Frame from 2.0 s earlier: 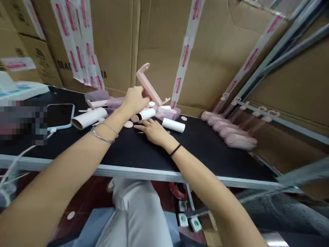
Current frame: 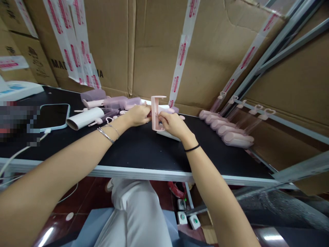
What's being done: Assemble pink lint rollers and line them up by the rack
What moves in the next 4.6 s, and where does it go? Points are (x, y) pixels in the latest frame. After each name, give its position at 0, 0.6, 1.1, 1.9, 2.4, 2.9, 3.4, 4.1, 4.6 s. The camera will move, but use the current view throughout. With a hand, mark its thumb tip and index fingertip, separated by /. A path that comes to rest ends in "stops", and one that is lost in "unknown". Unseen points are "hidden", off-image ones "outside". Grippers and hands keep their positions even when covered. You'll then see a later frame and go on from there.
left hand: (150, 117)/(151, 114) (150, 117)/(151, 115) (150, 118)/(148, 118) (150, 116)/(152, 115) (152, 116)/(155, 113) (149, 117)/(146, 120) (149, 117)/(145, 120) (146, 119)/(149, 118) (149, 117)/(150, 114)

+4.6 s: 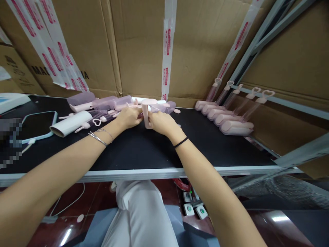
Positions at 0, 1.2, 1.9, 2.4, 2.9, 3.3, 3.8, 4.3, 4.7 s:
pink lint roller frame: (147, 114) (148, 125) stops
pink lint roller frame: (238, 126) (234, 123) (167, 106) (162, 95) (156, 101) (144, 111) (144, 92) (130, 122) (132, 123)
white adhesive roll: hidden hidden hidden (159, 96) (152, 103) (153, 102) (156, 99) (140, 116) (140, 118)
translucent purple roller cover: (236, 130) (232, 128) (162, 112) (136, 99) (121, 101) (91, 104) stops
clear handle with heart loop: (255, 106) (252, 99) (181, 72) (186, 88) (175, 88) (148, 86) (117, 81) (104, 124) (111, 123)
small screwdriver: hidden hidden hidden (168, 116) (170, 119) (165, 121) (157, 125) (150, 118) (144, 112)
left hand: (140, 115)/(141, 112) (126, 140)/(128, 145) (151, 114)/(148, 119) (138, 95)/(140, 97) (129, 102)/(123, 89) (151, 114)/(147, 106) (147, 97)/(147, 106) (141, 98)/(141, 102) (134, 103)/(140, 104)
right hand: (150, 119)/(147, 116) (237, 113)/(238, 113) (171, 84)/(176, 93) (180, 79)/(177, 94) (166, 87)/(170, 96) (148, 101)/(153, 96) (148, 93)/(154, 95) (130, 117)/(137, 109) (130, 119)/(138, 112)

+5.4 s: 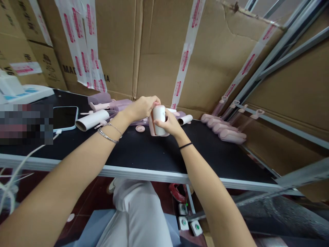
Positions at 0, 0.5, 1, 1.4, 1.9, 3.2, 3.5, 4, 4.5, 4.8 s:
pink lint roller frame: (152, 124) (151, 123) (145, 122) (141, 138) stops
white adhesive roll: (160, 120) (160, 119) (172, 113) (173, 111) (174, 110) (153, 96) (151, 96) (152, 99) (154, 100) (154, 102)
clear handle with heart loop: (141, 121) (141, 121) (133, 122) hidden hidden hidden hidden hidden hidden hidden
small screwdriver: hidden hidden (173, 128) (169, 130) (173, 129) (158, 114) (159, 114) (160, 115) (159, 117) (158, 118)
left hand: (156, 104)/(158, 106) (155, 105)/(159, 105) (147, 98)/(151, 101) (169, 123)/(170, 110) (168, 123)/(170, 112) (159, 100)/(154, 102) (158, 99)/(154, 102) (158, 100)/(156, 104) (160, 103)/(157, 105) (159, 105)/(159, 107)
right hand: (153, 121)/(154, 109) (153, 120)/(155, 109) (167, 109)/(173, 105) (180, 98)/(176, 110) (175, 100)/(174, 106) (158, 117)/(156, 120) (162, 113)/(159, 118) (162, 114)/(159, 119) (162, 117)/(158, 120) (163, 118)/(159, 122)

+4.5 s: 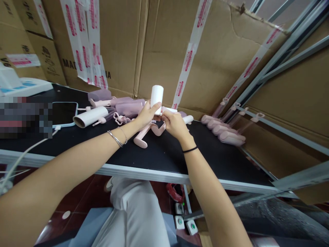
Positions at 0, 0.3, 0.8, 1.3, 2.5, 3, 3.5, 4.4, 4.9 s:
pink lint roller frame: (141, 137) (141, 137) (141, 137) (141, 137) (151, 138) (157, 104) (158, 107) (159, 113) (186, 143)
white adhesive roll: (156, 99) (157, 102) (157, 100) (158, 110) (162, 123) stops
clear handle with heart loop: hidden hidden hidden hidden (140, 128) (144, 109) (145, 110) (145, 111) (167, 114)
small screwdriver: (160, 117) (160, 117) (167, 112) (172, 113) hidden (165, 108) (157, 114) hidden hidden
left hand: (162, 102)/(159, 104) (161, 104)/(160, 106) (160, 108)/(152, 100) (158, 117)/(163, 105) (143, 136)/(146, 132) (155, 109)/(156, 106) unknown
right hand: (163, 116)/(159, 120) (164, 118)/(160, 121) (168, 114)/(166, 118) (170, 112)/(166, 114) (180, 119)/(176, 118) (168, 110)/(164, 111) (161, 116)/(157, 119) (161, 118)/(157, 117) (181, 121)/(179, 120)

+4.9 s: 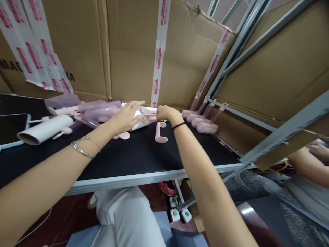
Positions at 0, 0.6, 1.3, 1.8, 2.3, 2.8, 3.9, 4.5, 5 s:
pink lint roller frame: (207, 127) (205, 126) (159, 101) (160, 122) (144, 100) (134, 108) (143, 101) (138, 120) (131, 136)
white adhesive roll: hidden hidden (152, 102) (154, 127) (138, 106) (126, 108) (137, 106) (151, 113) (140, 135)
translucent purple roller cover: (207, 130) (204, 130) (134, 94) hidden hidden hidden hidden hidden (130, 108)
clear handle with heart loop: (217, 115) (215, 111) (183, 97) (167, 105) (160, 103) (157, 102) (153, 93) (116, 129) (108, 141)
small screwdriver: hidden hidden hidden hidden hidden (156, 132) (171, 106) hidden hidden
left hand: (137, 117)/(141, 106) (140, 124)/(139, 126) (135, 104)/(131, 96) (140, 124)/(156, 110) (145, 109)/(139, 99) (134, 96)/(129, 98) (141, 100)/(138, 98) (140, 97)/(141, 97) (140, 117)/(137, 120)
right hand: (159, 120)/(158, 119) (210, 120)/(208, 116) (168, 98)/(167, 93) (158, 109)/(157, 101) (157, 105)/(155, 96) (149, 105)/(148, 106) (161, 97)/(158, 106) unknown

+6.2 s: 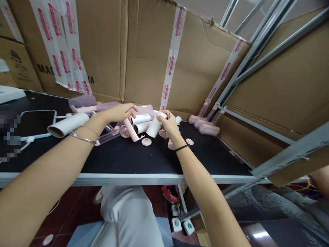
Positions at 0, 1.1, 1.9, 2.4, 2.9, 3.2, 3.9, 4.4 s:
pink lint roller frame: (132, 130) (137, 139) (137, 139) (140, 123) (143, 107) (145, 109) (148, 119) (148, 121)
white adhesive roll: (156, 125) (154, 121) (153, 123) (174, 115) (172, 130) (173, 128) (179, 122) (179, 122)
clear handle with heart loop: (109, 137) (119, 138) (119, 138) (124, 123) (130, 109) (131, 114) (136, 121) (136, 123)
small screwdriver: (169, 114) hidden hidden (180, 113) (174, 122) (169, 122) (152, 121) (152, 122)
left hand: (136, 112)/(137, 113) (152, 124)/(152, 114) (142, 126)/(152, 120) unknown
right hand: (157, 115)/(159, 112) (153, 129)/(154, 121) (155, 129)/(156, 119) (171, 119)/(176, 116) (169, 122)/(175, 123) (164, 111)/(159, 114) (155, 124)/(153, 130) (155, 124)/(155, 129)

